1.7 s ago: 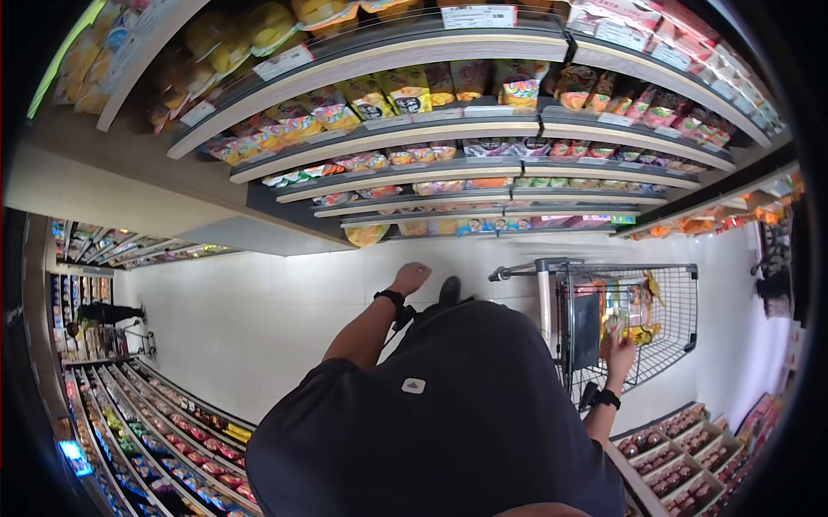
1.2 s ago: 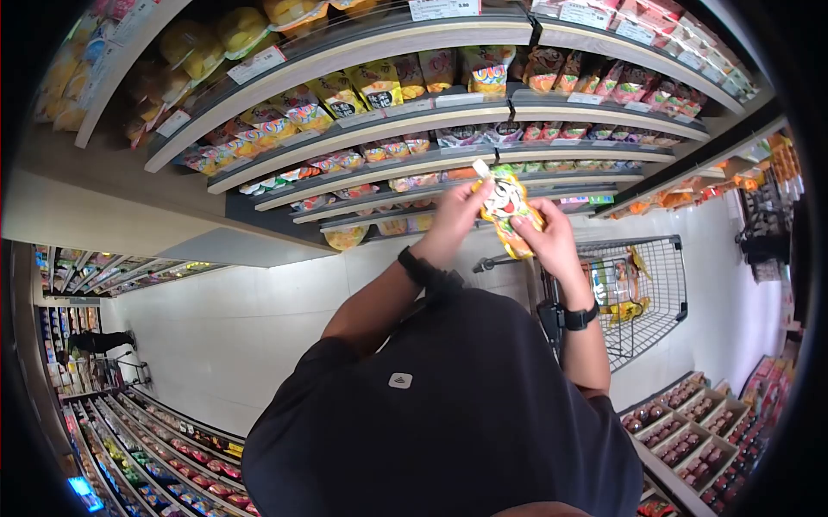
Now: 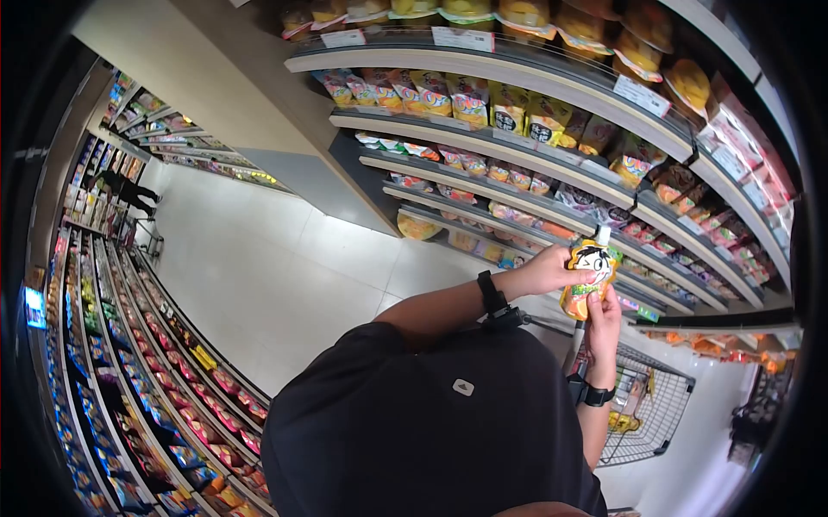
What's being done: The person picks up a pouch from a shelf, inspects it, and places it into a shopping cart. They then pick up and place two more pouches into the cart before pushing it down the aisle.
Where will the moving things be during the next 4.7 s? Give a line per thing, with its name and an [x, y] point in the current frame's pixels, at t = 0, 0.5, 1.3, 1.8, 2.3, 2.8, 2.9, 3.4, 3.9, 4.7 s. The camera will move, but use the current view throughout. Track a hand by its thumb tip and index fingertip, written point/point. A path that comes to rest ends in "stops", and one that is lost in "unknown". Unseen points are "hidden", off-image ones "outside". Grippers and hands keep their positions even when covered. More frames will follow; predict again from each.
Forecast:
yellow cartoon-face spout pouch: [589, 275] [577, 283] [585, 303] [591, 314] [597, 322] [598, 302] [597, 298] [599, 295] [598, 296] [668, 233]
left hand: [593, 278]/[592, 277] [574, 273]/[561, 287] [584, 284]/[569, 300] [587, 298]/[565, 309] [585, 322]/[575, 323] [589, 299]/[577, 303] [587, 293]/[576, 299] [591, 285]/[577, 292] [590, 285]/[578, 291] [555, 274]/[551, 277]
right hand: [594, 292]/[592, 277] [575, 298]/[579, 282] [598, 315]/[589, 304] [586, 330]/[593, 314] [591, 337]/[599, 319] [592, 318]/[599, 301] [599, 313]/[599, 298] [606, 309]/[604, 296] [604, 311]/[603, 297] [661, 237]/[661, 236]

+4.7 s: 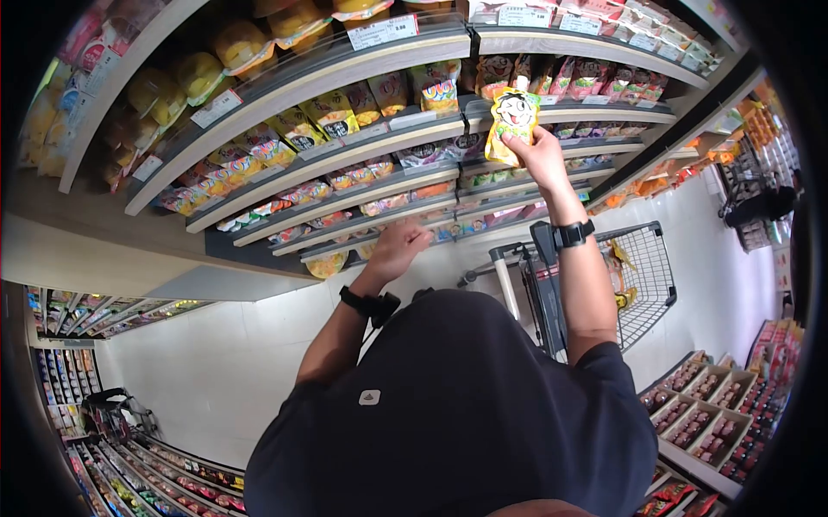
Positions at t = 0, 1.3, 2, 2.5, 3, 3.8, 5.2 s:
yellow cartoon-face spout pouch: [512, 125] [500, 74] hidden hidden hidden hidden hidden
wire shopping cart: [600, 282] [600, 282] [600, 282] [600, 282] [617, 293] [595, 320] [581, 334]
left hand: [426, 239]/[427, 243] [371, 324]/[367, 332] [360, 323]/[356, 322] [408, 276]/[405, 279] [403, 311]/[399, 315] [388, 408]/[389, 409] [479, 360]/[460, 350]
right hand: [505, 134]/[508, 133] [486, 82]/[503, 82] [594, 251]/[596, 246] [575, 348]/[582, 345] [544, 338]/[551, 322] [544, 345]/[555, 324] [631, 332]/[629, 326]

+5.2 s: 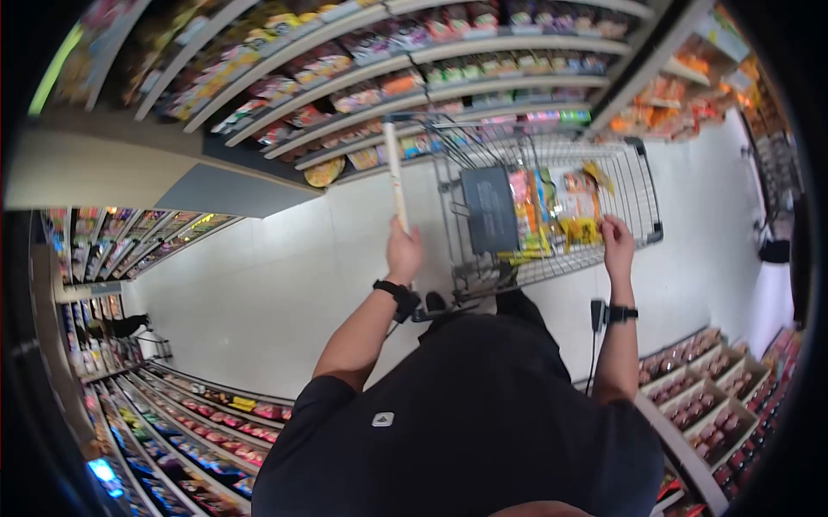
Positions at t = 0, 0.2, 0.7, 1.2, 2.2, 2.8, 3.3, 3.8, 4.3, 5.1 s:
green and orange Cici jelly pouch: hidden hidden hidden hidden [613, 212] [424, 239] [359, 245] [372, 238] [364, 222] [336, 250]
wire shopping cart: [530, 207] [533, 194] [531, 183] [516, 178] [526, 199] [500, 233] stops
left hand: [415, 229]/[396, 218] [412, 226]/[400, 223] [410, 224]/[403, 229] [408, 223]/[403, 230] [419, 210]/[409, 212] [421, 253]/[427, 210] [314, 231]/[349, 215] [317, 218]/[357, 205] [331, 228]/[359, 215] [316, 225]/[342, 229]
right hand: [605, 222]/[603, 217] [583, 216]/[583, 211] [529, 204]/[526, 200] [508, 210]/[507, 213] [634, 225]/[638, 227] [451, 238]/[432, 259] [381, 262]/[379, 251] [396, 253]/[393, 249] [387, 239]/[387, 231] [376, 270]/[371, 257]

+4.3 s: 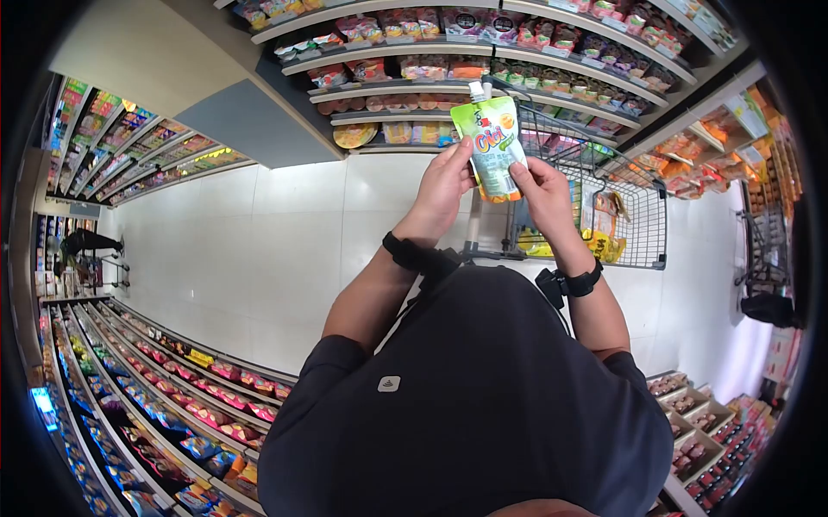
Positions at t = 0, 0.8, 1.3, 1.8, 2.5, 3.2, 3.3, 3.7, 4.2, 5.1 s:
green and orange Cici jelly pouch: [493, 147] [455, 165] [420, 173] [382, 180] [336, 233] [316, 268] [314, 255] [291, 193] [299, 106] [372, 37]
wire shopping cart: [577, 207] [577, 207] [575, 199] [571, 199] [568, 193] [554, 181] [554, 175] [548, 135] [542, 96] [523, 91]
left hand: [464, 140]/[486, 141] [442, 136]/[472, 146] [408, 138]/[469, 142] [372, 157]/[431, 152] [320, 219]/[348, 208] [297, 260]/[319, 251] [297, 246]/[321, 240] [273, 179]/[299, 175] [287, 88]/[311, 95] [376, 18]/[388, 33]
right hand: [513, 166]/[504, 164] [501, 189]/[494, 178] [474, 212]/[473, 198] [466, 199]/[463, 187] [467, 181]/[469, 170] [471, 166]/[475, 158] [471, 164]/[476, 155] [481, 115]/[488, 111] [488, 83]/[502, 67] [481, 104]/[489, 101]

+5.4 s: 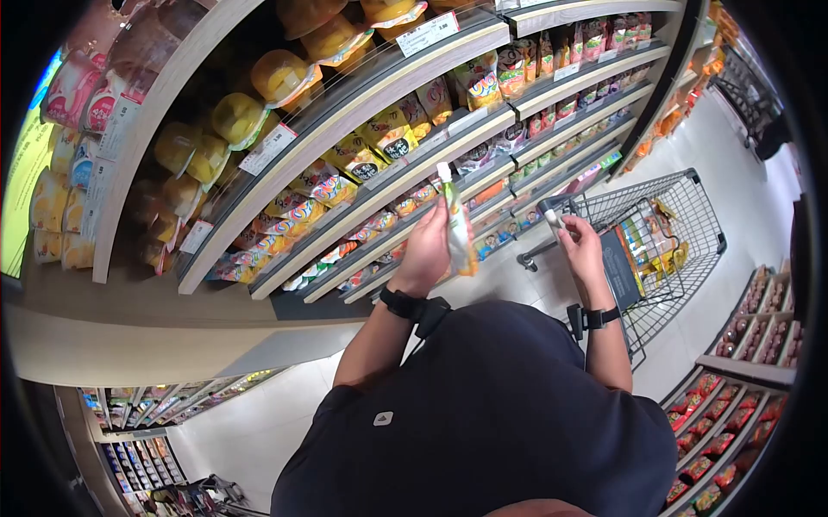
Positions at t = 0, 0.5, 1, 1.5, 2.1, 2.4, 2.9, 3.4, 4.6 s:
green and orange Cici jelly pouch: [457, 225] [480, 218] [474, 225] [489, 217] [464, 112] [448, 103] stops
wire shopping cart: [637, 253] [637, 253] [637, 253] [637, 253] [637, 253] [637, 253] [637, 253] [635, 256] [650, 227]
left hand: [439, 204]/[464, 205] [457, 206]/[475, 204] [450, 221]/[462, 216] [470, 210]/[483, 215] [436, 283]/[435, 283] [426, 376]/[427, 383] [428, 370]/[432, 375] [434, 378]/[437, 388] [433, 363]/[432, 366]
right hand: [562, 232]/[565, 221] [509, 242]/[496, 214] [493, 258]/[480, 240] [497, 231]/[491, 200] [476, 118]/[466, 104] [454, 100]/[456, 93] [456, 106]/[456, 85] [552, 201]/[552, 185] [544, 201]/[553, 201]

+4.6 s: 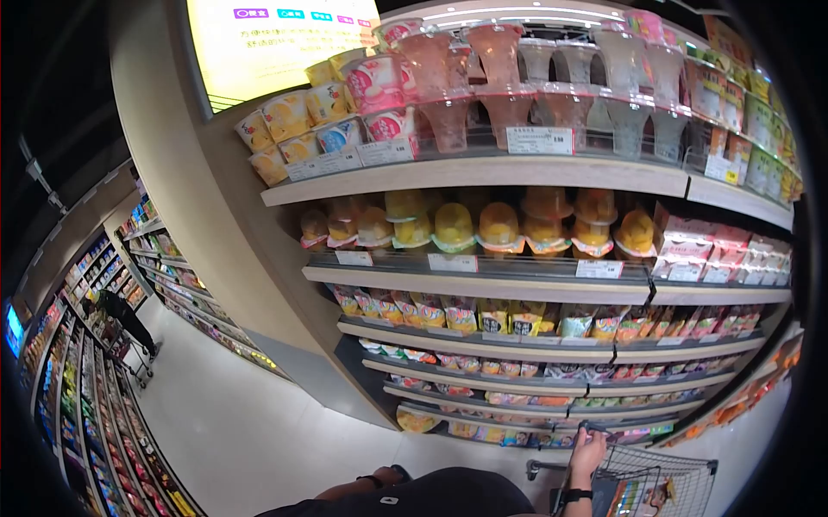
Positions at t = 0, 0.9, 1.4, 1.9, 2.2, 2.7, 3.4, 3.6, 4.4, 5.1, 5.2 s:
wire shopping cart: [640, 489] [606, 469] [606, 465] [604, 463] [607, 465] [622, 467] [625, 472] [622, 475] [591, 503] [576, 510] [577, 512]
right hand: [584, 431]/[590, 435] [565, 447]/[584, 446] [574, 446]/[586, 437] [573, 445]/[586, 436] [572, 445]/[587, 435] [571, 446]/[587, 436] [567, 446]/[584, 441] [567, 449]/[585, 442] [563, 452]/[578, 446] outside outside

